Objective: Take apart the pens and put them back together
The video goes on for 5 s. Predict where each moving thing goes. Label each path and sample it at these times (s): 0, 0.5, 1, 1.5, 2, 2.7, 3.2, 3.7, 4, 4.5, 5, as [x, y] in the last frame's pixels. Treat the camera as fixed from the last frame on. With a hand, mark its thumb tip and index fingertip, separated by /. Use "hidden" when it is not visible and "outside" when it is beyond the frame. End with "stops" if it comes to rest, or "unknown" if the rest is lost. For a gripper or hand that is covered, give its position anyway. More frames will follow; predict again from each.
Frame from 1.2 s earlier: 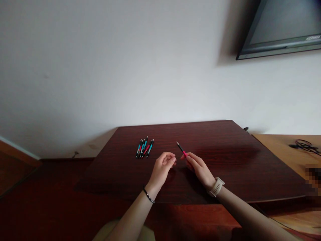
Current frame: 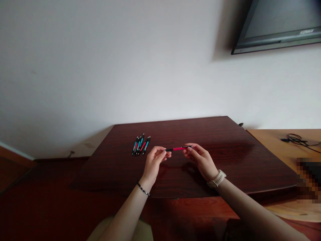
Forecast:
pink pen barrel: [181, 149] [179, 149] [178, 149] [179, 148] [180, 148] [188, 151] [187, 152] stops
black pen grip section: [170, 150] [169, 150] [168, 151] [170, 150] [170, 150] [176, 154] [175, 154] stops
left hand: [166, 151]/[166, 151] [166, 152]/[167, 149] [167, 153]/[168, 150] [167, 152]/[168, 150] [167, 151]/[169, 150] [175, 156]/[173, 153] [171, 154]/[170, 155] [171, 153]/[170, 148] [172, 155]/[172, 155] [168, 150]/[170, 160] [172, 157]/[170, 151]
right hand: [189, 148]/[186, 146] [190, 148]/[185, 144] [191, 147]/[188, 146] [192, 146]/[191, 147] [192, 145]/[191, 147] [188, 150]/[184, 150] [185, 152]/[182, 150] [185, 153]/[181, 150] [184, 154]/[180, 151] [184, 154]/[179, 151] [186, 152]/[181, 151]

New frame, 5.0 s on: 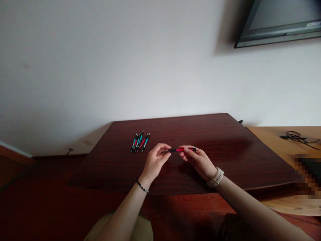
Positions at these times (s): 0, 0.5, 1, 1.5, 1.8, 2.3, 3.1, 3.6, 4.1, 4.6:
left hand: [171, 154]/[169, 148] [169, 150]/[169, 153] [170, 150]/[169, 156] [168, 149]/[168, 157] [171, 152]/[170, 151] [170, 151]/[170, 151] [170, 151]/[169, 152] [168, 147]/[168, 150] [166, 144]/[164, 154] [167, 144]/[166, 151]

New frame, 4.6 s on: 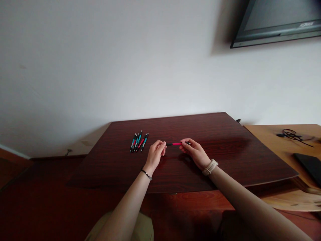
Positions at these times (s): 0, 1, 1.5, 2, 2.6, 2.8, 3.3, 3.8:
pink pen barrel: [180, 144] [185, 141] [193, 146] [192, 144] [186, 142] [183, 143] [182, 146] [180, 147]
black pen grip section: [169, 145] [157, 142] [159, 143] [164, 143] [167, 149] stops
thin ink refill: hidden [167, 140] [170, 142] [174, 141] [176, 149] [179, 151] stops
left hand: [166, 142]/[166, 149] [153, 138]/[152, 150] [155, 139]/[154, 151] [160, 141]/[160, 149] [163, 150]/[164, 148] [167, 146]/[170, 147] [168, 146]/[177, 147] [171, 148]/[176, 147]
right hand: [183, 144]/[182, 142] [189, 141]/[188, 141] [194, 143]/[193, 145] [194, 142]/[193, 143] [190, 141]/[188, 141] [187, 142]/[186, 141] [181, 147]/[179, 146] [181, 146]/[178, 144]

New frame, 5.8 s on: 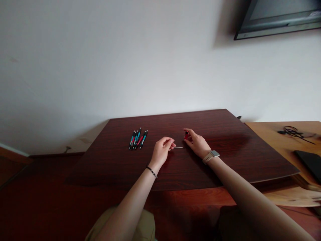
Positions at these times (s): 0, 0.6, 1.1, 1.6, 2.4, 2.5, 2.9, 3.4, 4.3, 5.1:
left hand: [173, 140]/[175, 142] [175, 146]/[175, 146] [177, 143]/[179, 141] [184, 138]/[187, 135] [164, 147]/[171, 141] [163, 148]/[168, 144] [166, 149]/[169, 149] [169, 149]/[172, 147] [162, 147]/[167, 148] [178, 145]/[176, 146]
right hand: [186, 141]/[183, 130] [187, 141]/[187, 138] [191, 135]/[193, 132] [193, 134]/[194, 132] [199, 133]/[198, 132] [201, 133]/[197, 132] [184, 148]/[180, 142] [183, 148]/[180, 148] [185, 147]/[184, 147] [184, 149]/[183, 147]

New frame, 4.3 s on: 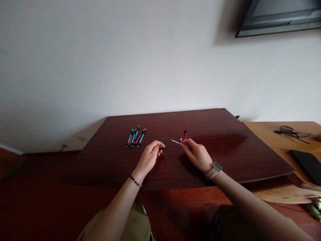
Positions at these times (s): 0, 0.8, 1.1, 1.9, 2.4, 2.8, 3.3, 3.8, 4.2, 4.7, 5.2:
black pen grip section: [162, 149] [164, 147] [163, 147] [162, 146] [166, 146] [173, 149] [177, 146] [177, 145] [177, 145] [181, 144] [182, 144]
left hand: [160, 146]/[164, 148] [175, 145]/[173, 146] [175, 143]/[174, 145] [170, 147]/[169, 147] [171, 146]/[174, 149] [172, 149]/[178, 152] [177, 152]/[177, 148] [172, 145]/[172, 151] [173, 146]/[173, 150] [168, 143]/[169, 149] [170, 145]/[169, 145]
right hand: [183, 146]/[182, 147] [182, 148]/[181, 147] [180, 151]/[179, 149] [186, 146]/[186, 148] [185, 146]/[186, 145] [186, 144]/[184, 138] [182, 145]/[183, 145] [183, 144]/[184, 144] [183, 144]/[183, 144] [186, 143]/[186, 143] [187, 143]/[187, 143]

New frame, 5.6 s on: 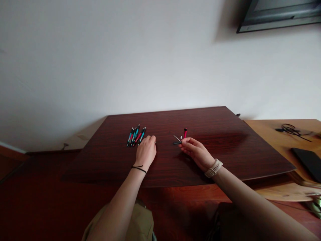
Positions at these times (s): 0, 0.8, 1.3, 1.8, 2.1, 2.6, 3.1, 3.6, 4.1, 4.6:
black pen grip section: [177, 143] [177, 143] [175, 143] [166, 140] [162, 141] stops
left hand: [153, 143]/[157, 143] [154, 142]/[156, 138] [173, 146]/[174, 142] [164, 140]/[165, 140] [161, 142]/[163, 142] [161, 147]/[163, 144] [164, 148]/[165, 146] [157, 145]/[160, 147] [142, 139]/[144, 141] [139, 137]/[140, 140]
right hand: [183, 142]/[183, 143] [183, 143]/[184, 143] [182, 144]/[181, 143] [183, 142]/[181, 141] [177, 147]/[176, 142] [176, 148]/[167, 139] [176, 151]/[175, 149] [175, 142]/[175, 143] [213, 129]/[211, 140] [209, 132]/[209, 130]

